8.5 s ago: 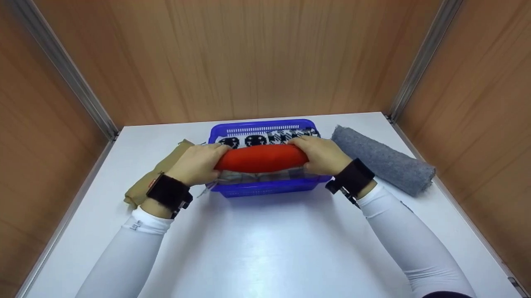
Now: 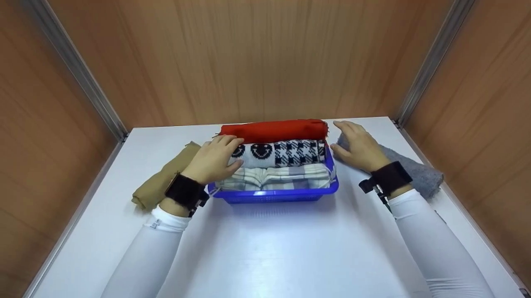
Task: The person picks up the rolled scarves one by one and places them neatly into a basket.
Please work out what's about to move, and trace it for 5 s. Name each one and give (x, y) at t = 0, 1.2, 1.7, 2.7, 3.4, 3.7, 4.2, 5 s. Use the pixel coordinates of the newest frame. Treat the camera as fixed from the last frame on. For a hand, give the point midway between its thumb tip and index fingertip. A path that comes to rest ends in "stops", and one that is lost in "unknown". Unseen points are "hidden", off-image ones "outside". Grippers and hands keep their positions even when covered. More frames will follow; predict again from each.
left hand: (239, 151) (260, 167) (266, 173) (279, 178) (287, 182) (291, 183) (296, 185) (310, 187)
right hand: (330, 134) (353, 149) (364, 152) (380, 157) (389, 165) (391, 167) stops

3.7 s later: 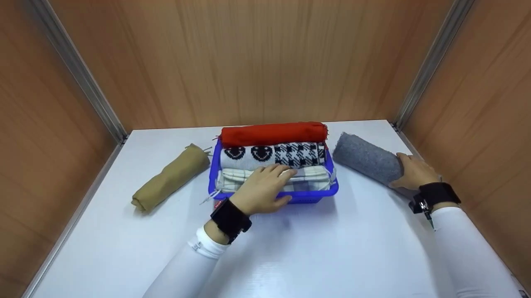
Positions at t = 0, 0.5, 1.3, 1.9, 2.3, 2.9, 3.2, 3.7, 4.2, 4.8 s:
gray rolled scarf: (386, 166) (386, 166) (385, 165) (386, 171) (386, 174) (385, 179) (385, 181) (386, 185) (386, 189) (386, 193)
left hand: (291, 185) (297, 187) (310, 189) (323, 192) (333, 195) (347, 200) (352, 201) (361, 204) (366, 205) (368, 204)
right hand: (390, 170) (391, 172) (391, 173) (392, 176) (392, 178) (393, 183) (392, 185) (392, 188) stops

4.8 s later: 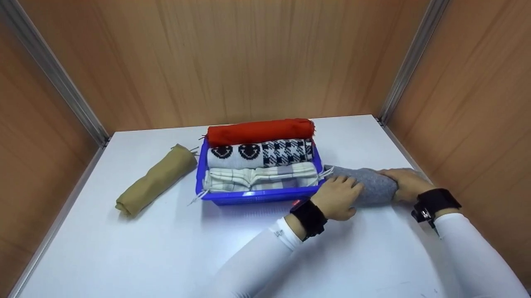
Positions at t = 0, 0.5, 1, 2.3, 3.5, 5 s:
gray rolled scarf: (373, 186) (371, 189) (369, 192) (368, 193) (367, 168) (340, 159)
left hand: (355, 198) (352, 196) (350, 197) (352, 197) (356, 179) (321, 169)
right hand: (380, 185) (382, 186) (379, 188) (381, 184) (378, 159) (352, 149)

